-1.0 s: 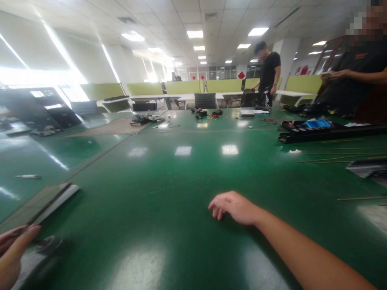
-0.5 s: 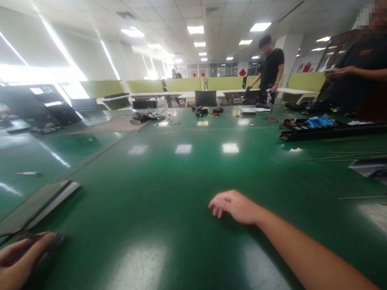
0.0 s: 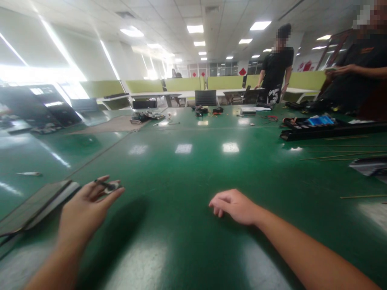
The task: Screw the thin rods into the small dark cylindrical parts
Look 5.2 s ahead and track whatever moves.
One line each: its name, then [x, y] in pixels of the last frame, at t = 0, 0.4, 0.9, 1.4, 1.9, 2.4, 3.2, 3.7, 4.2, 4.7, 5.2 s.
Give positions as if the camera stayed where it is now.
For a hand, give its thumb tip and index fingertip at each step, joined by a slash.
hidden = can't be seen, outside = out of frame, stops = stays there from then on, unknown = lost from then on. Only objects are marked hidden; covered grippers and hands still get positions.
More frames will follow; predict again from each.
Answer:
small dark cylindrical part with thin rod: [177, 187] [202, 177] [206, 191] [207, 190] [211, 192] stops
right hand: [213, 202]/[211, 209] [222, 190]/[219, 180] [221, 199]/[216, 183] [221, 201]/[215, 183] [220, 199]/[216, 180] [220, 200]/[214, 194] [218, 199]/[215, 197] stops

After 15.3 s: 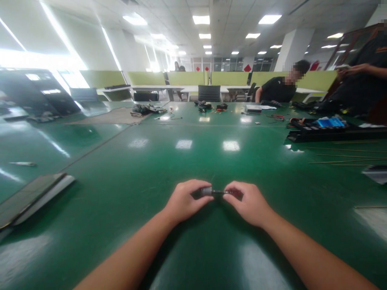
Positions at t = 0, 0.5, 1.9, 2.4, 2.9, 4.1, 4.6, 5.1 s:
small dark cylindrical part with thin rod: [208, 191] [208, 190] [206, 190] [207, 190] [206, 190] [143, 182] [107, 204] [28, 251]
left hand: [211, 198]/[211, 188] [211, 198]/[211, 187] [209, 197]/[210, 187] [209, 197]/[210, 186] [209, 198]/[209, 187] [153, 187]/[149, 180] unknown
right hand: [226, 195]/[224, 195] [227, 195]/[225, 196] [227, 195]/[226, 195] [227, 195]/[225, 194] [228, 195]/[226, 195] [224, 198]/[223, 197] [222, 201]/[221, 200] [219, 216]/[213, 208]

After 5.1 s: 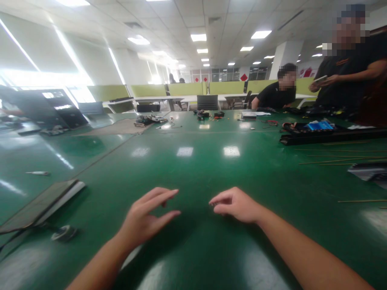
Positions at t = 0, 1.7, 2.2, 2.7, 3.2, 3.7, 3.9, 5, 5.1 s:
small dark cylindrical part with thin rod: [63, 234] [63, 234] [137, 212] [180, 199] [209, 190] [209, 196] stops
right hand: [214, 211]/[209, 206] [215, 217]/[208, 210] [215, 217]/[208, 210] [215, 216]/[208, 209] [225, 196]/[221, 180] [220, 205]/[214, 193] [220, 203]/[215, 195] [217, 201]/[215, 200] [217, 201]/[215, 199]

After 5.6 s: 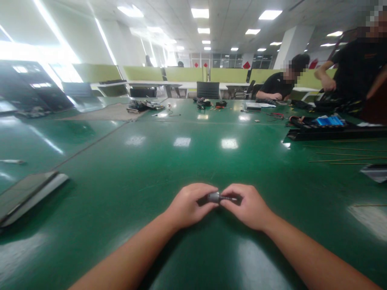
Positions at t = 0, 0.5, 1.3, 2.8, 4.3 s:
left hand: [216, 205]/[219, 192] [216, 205]/[218, 192] [215, 204]/[217, 191] [214, 201]/[215, 189] [212, 199]/[213, 187]
right hand: [223, 202]/[220, 200] [223, 202]/[221, 200] [224, 201]/[221, 199] [226, 197]/[224, 197] [228, 195]/[226, 196]

